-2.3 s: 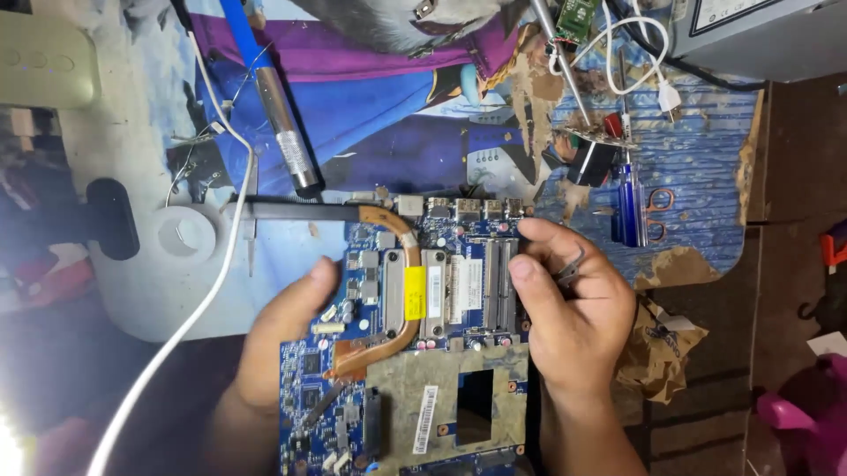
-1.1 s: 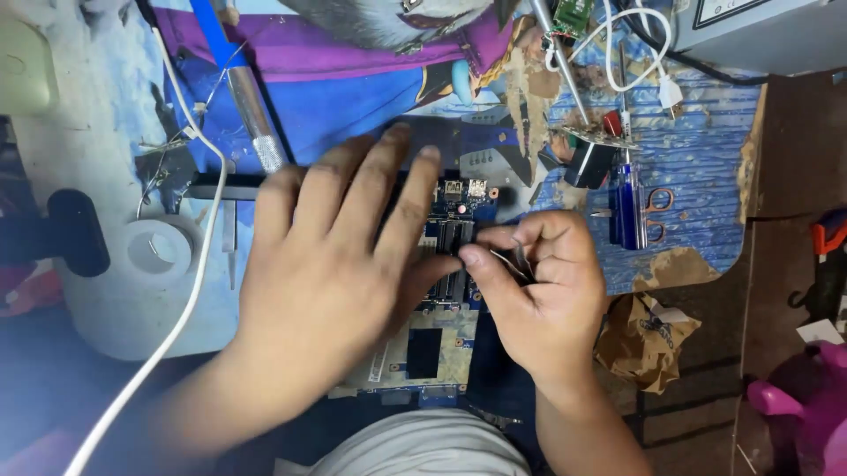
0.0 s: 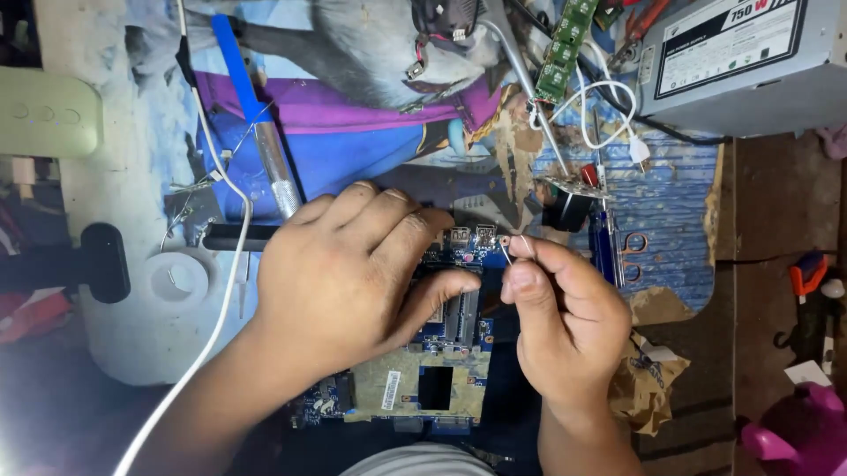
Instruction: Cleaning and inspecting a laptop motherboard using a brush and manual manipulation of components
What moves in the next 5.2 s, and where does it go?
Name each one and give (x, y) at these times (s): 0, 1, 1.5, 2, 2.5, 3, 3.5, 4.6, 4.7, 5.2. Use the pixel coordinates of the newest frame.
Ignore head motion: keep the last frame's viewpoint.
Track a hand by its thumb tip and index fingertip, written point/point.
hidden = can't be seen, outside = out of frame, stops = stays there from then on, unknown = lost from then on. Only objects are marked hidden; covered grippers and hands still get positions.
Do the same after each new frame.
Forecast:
metal tweezers: (519, 257) (525, 274) (524, 277) (526, 279) (523, 280) (525, 280) (519, 280) (524, 276) stops
right hand: (520, 274)/(519, 241) (518, 285)/(529, 257) (514, 288)/(531, 262) (515, 291)/(539, 264) (515, 293)/(542, 263) (514, 289)/(539, 262) (511, 293)/(539, 262) (515, 287)/(538, 263) stops

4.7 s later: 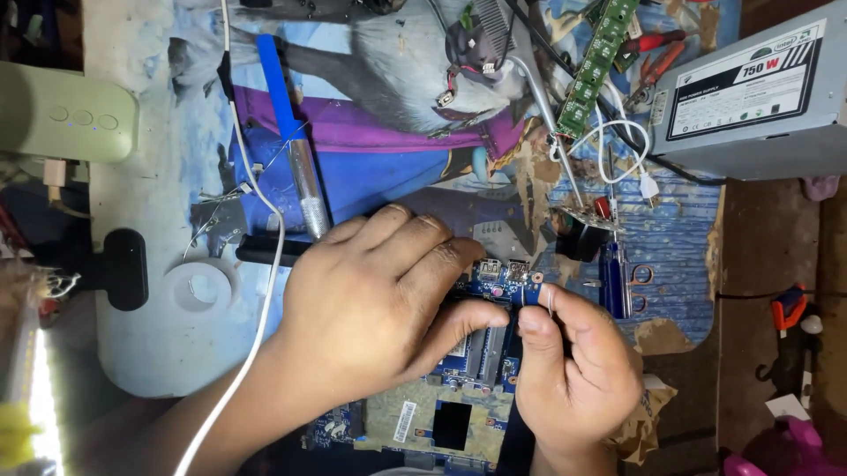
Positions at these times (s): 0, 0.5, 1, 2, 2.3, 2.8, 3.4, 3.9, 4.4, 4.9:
metal tweezers: (539, 301) (542, 301) (544, 302) (558, 307) (546, 307) (540, 300) (532, 289) stops
right hand: (531, 310)/(552, 290) (533, 311)/(551, 285) (535, 311)/(551, 286) (550, 319)/(573, 295) (544, 328)/(563, 296) (544, 311)/(555, 300) (539, 303)/(551, 289) stops

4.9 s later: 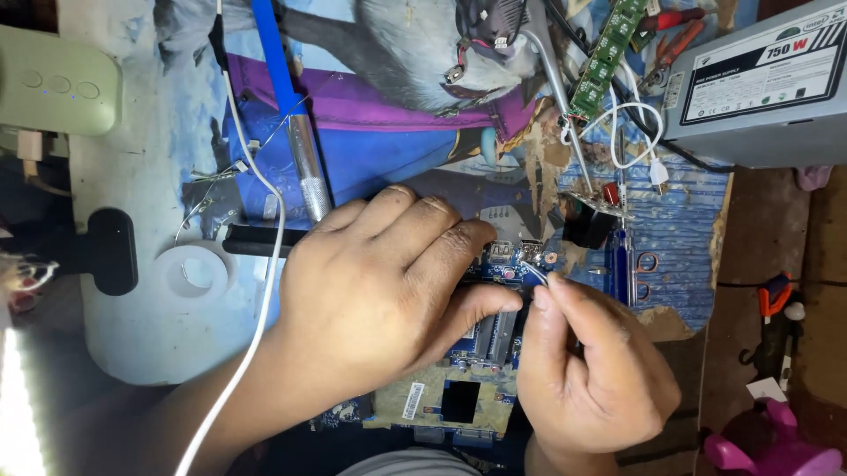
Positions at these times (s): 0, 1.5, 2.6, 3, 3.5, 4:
left hand: (522, 299)/(480, 228) (522, 297)/(481, 230) (529, 312)/(482, 232) stops

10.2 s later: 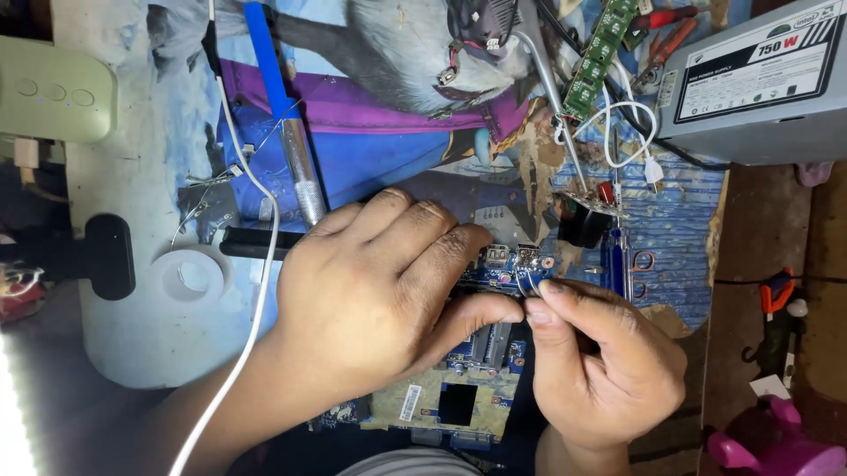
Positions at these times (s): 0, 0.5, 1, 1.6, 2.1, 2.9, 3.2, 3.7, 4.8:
metal tweezers: (529, 288) (529, 288) (531, 288) (566, 285) (544, 287) (538, 289) (538, 289) (565, 301) (544, 290)
left hand: (526, 310)/(477, 236) (526, 309)/(479, 233) (527, 311)/(476, 236) (529, 315)/(480, 235) (529, 318)/(480, 237) (530, 319)/(478, 239) (529, 320)/(481, 240) (530, 317)/(491, 229) (528, 315)/(523, 235)
right hand: (536, 301)/(555, 288) (538, 299)/(557, 286) (538, 299)/(556, 286) (575, 310)/(593, 291) (552, 303)/(565, 295) (550, 298)/(560, 292) (547, 300)/(558, 290) (564, 306)/(585, 300) (548, 303)/(573, 290)

